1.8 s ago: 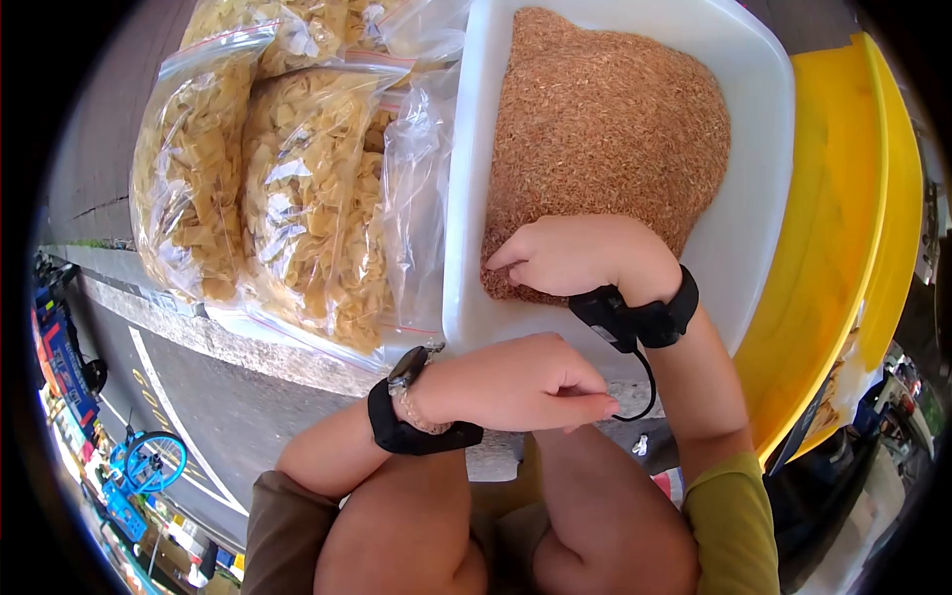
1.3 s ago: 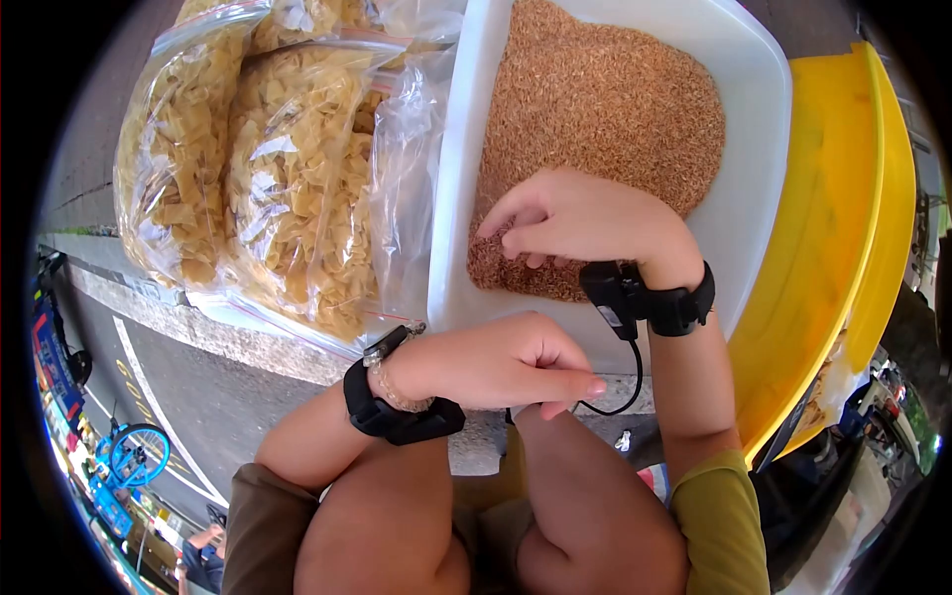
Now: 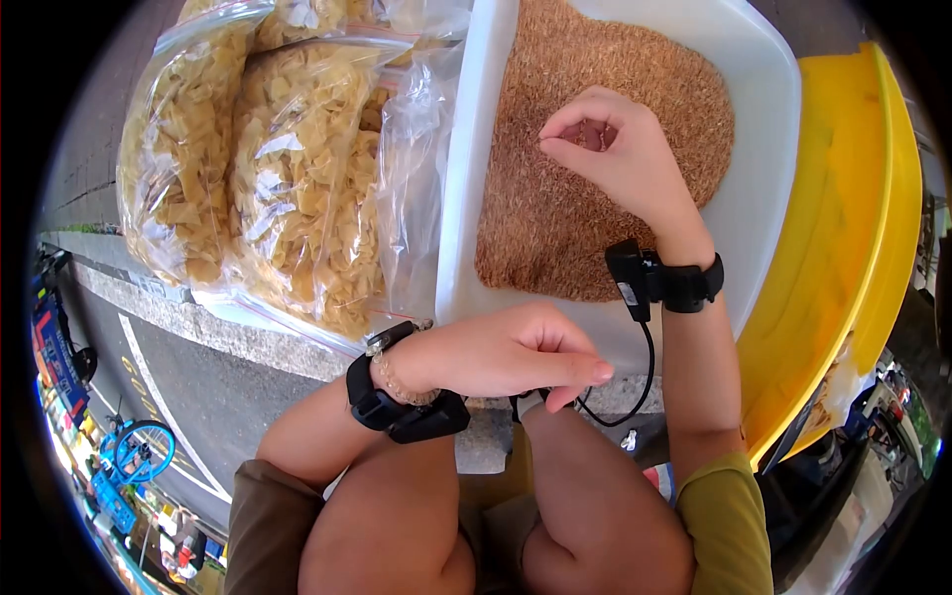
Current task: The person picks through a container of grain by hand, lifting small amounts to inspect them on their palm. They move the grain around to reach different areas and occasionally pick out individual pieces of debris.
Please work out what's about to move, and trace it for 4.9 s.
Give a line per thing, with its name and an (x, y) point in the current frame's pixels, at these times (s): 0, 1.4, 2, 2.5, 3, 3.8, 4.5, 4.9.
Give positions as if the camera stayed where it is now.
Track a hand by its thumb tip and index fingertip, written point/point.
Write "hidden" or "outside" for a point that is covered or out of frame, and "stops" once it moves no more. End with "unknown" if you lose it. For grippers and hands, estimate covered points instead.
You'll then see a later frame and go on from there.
reddish-brown rice grain: (595, 156) (607, 130) (614, 131) (596, 144) (585, 168) (586, 172) (592, 161) (588, 164)
left hand: (604, 369)/(553, 403) (605, 368)/(555, 408) (616, 348)/(569, 400) (598, 399)/(547, 427) (571, 434)/(530, 443) (513, 482)/(512, 464) stops
right hand: (553, 146)/(554, 135) (532, 231)/(494, 223) (554, 147)/(528, 106) (599, 95)/(576, 50) (685, 76)/(653, 55) (577, 84)/(525, 84) (494, 241)/(488, 263) (599, 222)/(604, 239)

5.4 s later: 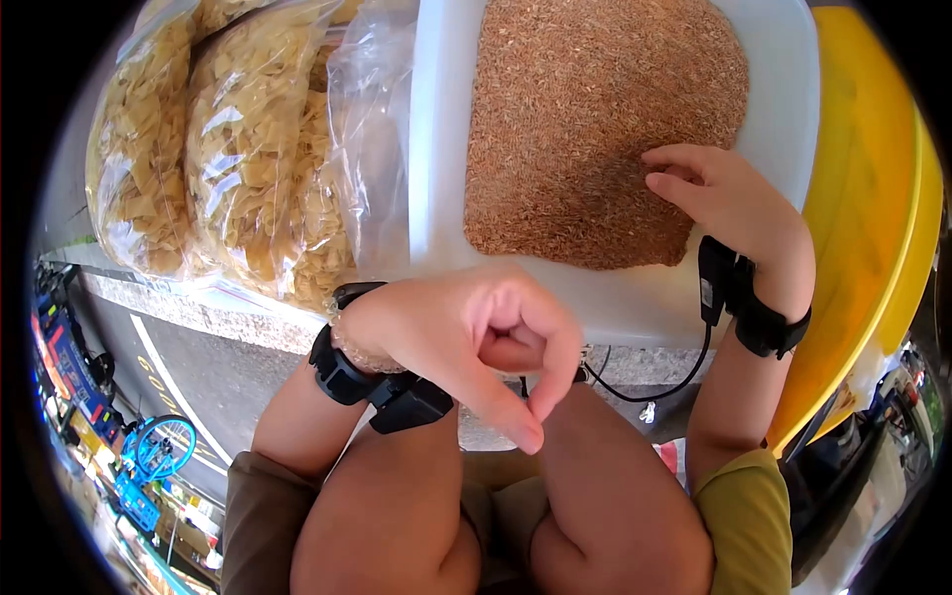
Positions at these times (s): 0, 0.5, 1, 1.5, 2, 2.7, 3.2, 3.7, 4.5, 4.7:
reddish-brown rice grain: (595, 119) (595, 119) (595, 119) (595, 119) (589, 141) (583, 143) (586, 144) (590, 139) (595, 129) (599, 128)
left hand: (523, 459)/(524, 425) (431, 121)/(444, 219) (380, 28)/(395, 115) (387, 30)/(397, 114) (381, 40)/(395, 119) (387, 31)/(399, 120) (387, 35)/(399, 111) (389, 38)/(403, 112) (489, 71)/(482, 142) (547, 144)/(521, 169)
right hand: (660, 172)/(660, 160) (724, 153)/(723, 157) (718, 162)/(716, 163) (706, 168)/(706, 163) (666, 178)/(672, 158) (627, 117)/(619, 114) (570, 99)/(533, 118) (554, 116)/(527, 132) (540, 153)/(521, 163) (545, 155)/(527, 162)

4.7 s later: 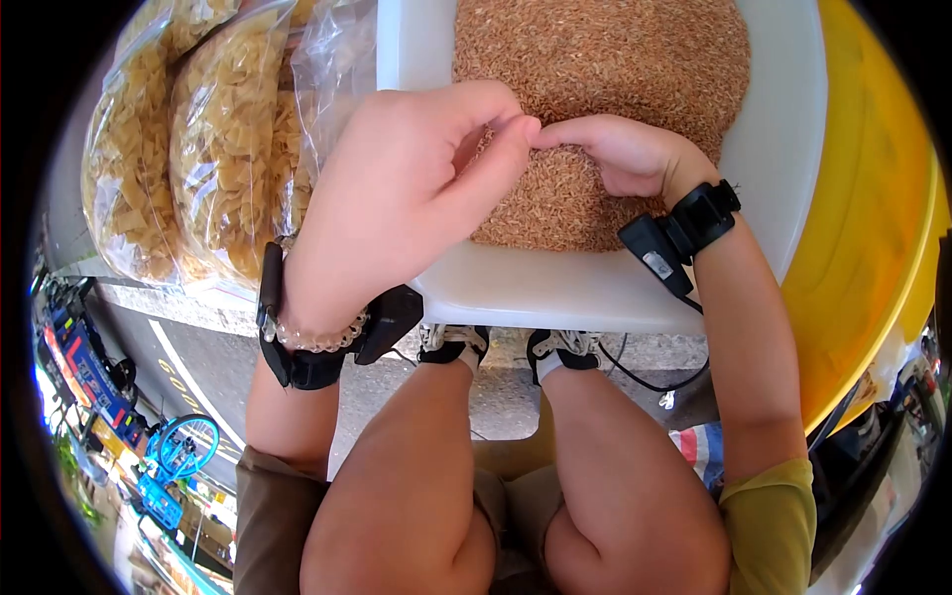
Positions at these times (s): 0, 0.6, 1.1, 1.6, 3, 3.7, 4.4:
reddish-brown rice grain: (588, 101) (587, 100) (587, 99) (579, 95) (602, 69) stops
left hand: (510, 117)/(490, 147) (456, 37)/(484, 86) (445, 35)/(477, 87) (436, 40)/(467, 90) (453, 48)/(474, 97) (502, 134)/(510, 124) (502, 140)/(526, 122)
right hand: (525, 132)/(516, 142) (516, 135)/(516, 141) (514, 143)/(517, 149) (537, 158)/(548, 170) (555, 136)/(521, 182) (580, 82)/(502, 137) (617, 42)/(509, 93)

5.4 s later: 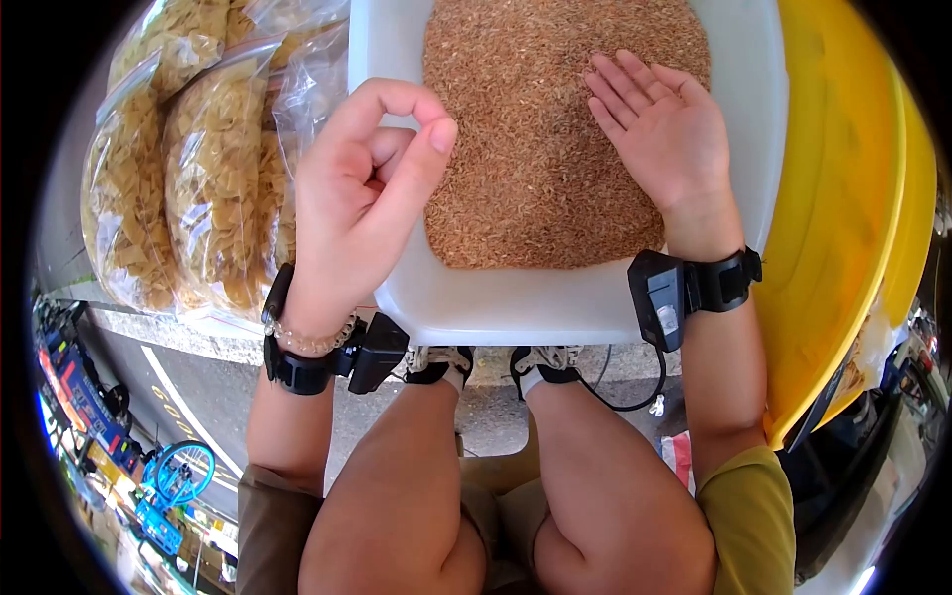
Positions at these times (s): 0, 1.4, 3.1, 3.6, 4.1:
reddish-brown rice grain: (550, 126) (550, 131) (533, 108) (530, 108) (539, 125)
left hand: (444, 127)/(440, 121) (328, 168)/(333, 210) (291, 170)/(286, 229) unknown
right hand: (662, 66)/(618, 53) (653, 66)/(618, 59) (483, 126)/(468, 115) (472, 131)/(465, 119) (480, 110)/(484, 106)

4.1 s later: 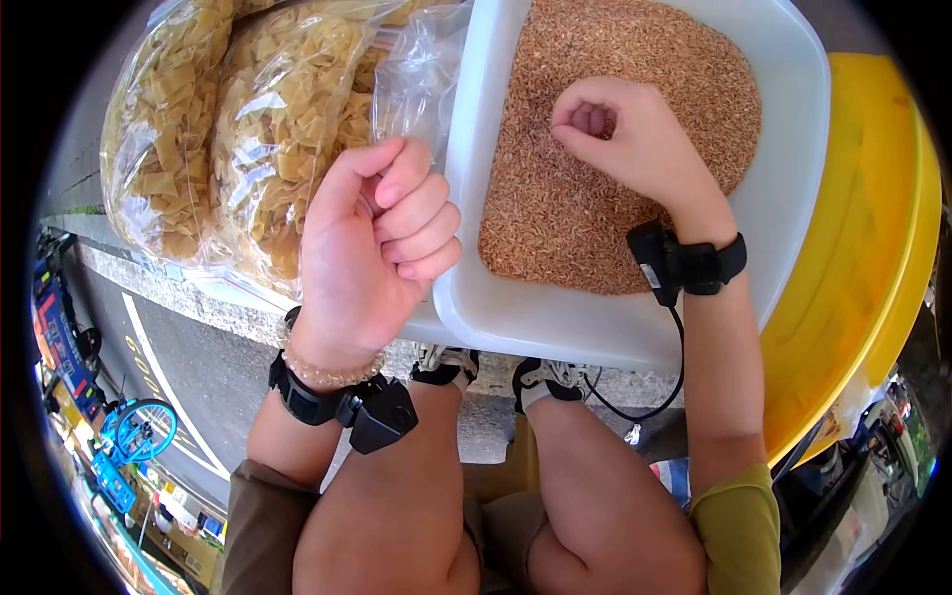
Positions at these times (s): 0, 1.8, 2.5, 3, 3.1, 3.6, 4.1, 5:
reddish-brown rice grain: (613, 141) (613, 141) (611, 185) (608, 184) (609, 183) (604, 168) stops
right hand: (568, 129)/(572, 126) (717, 202)/(722, 206) (673, 208)/(679, 222) (648, 207)/(657, 219) (643, 208)/(647, 222) (621, 205)/(597, 207) (584, 196)/(559, 204) (563, 190)/(530, 201)

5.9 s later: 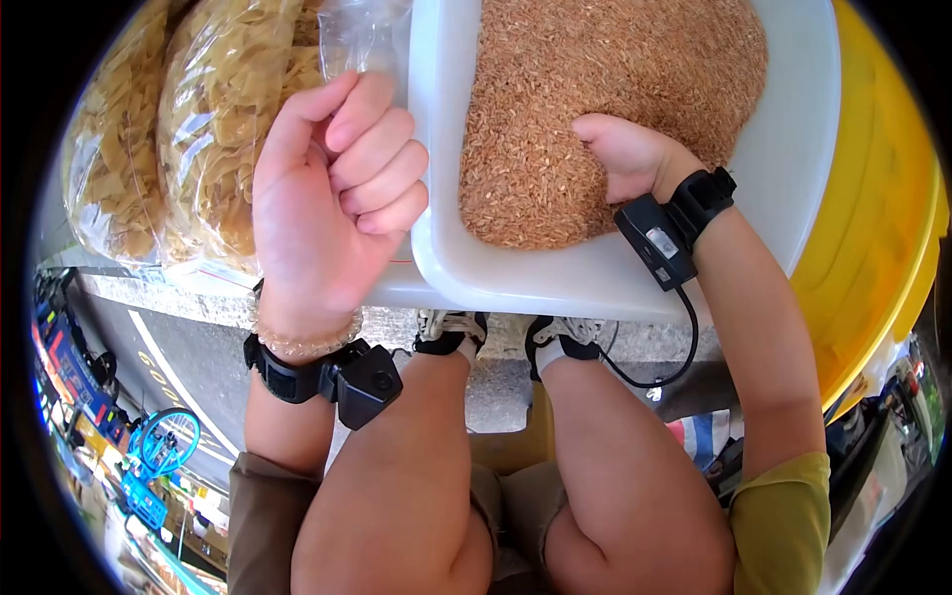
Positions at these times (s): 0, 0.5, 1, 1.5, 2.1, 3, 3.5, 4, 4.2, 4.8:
reddish-brown rice grain: (595, 104) (601, 92) (624, 52) (605, 96) (605, 94) (599, 105) (599, 105) (599, 105) (605, 92) (608, 78)
right hand: (559, 133)/(529, 144) (556, 132)/(527, 146) outside (717, 69)/(687, 52) (692, 91)/(674, 88) (678, 96)/(678, 87) (689, 118)/(692, 115) (681, 120)/(679, 131) (682, 131)/(682, 144) (664, 176)/(675, 197)

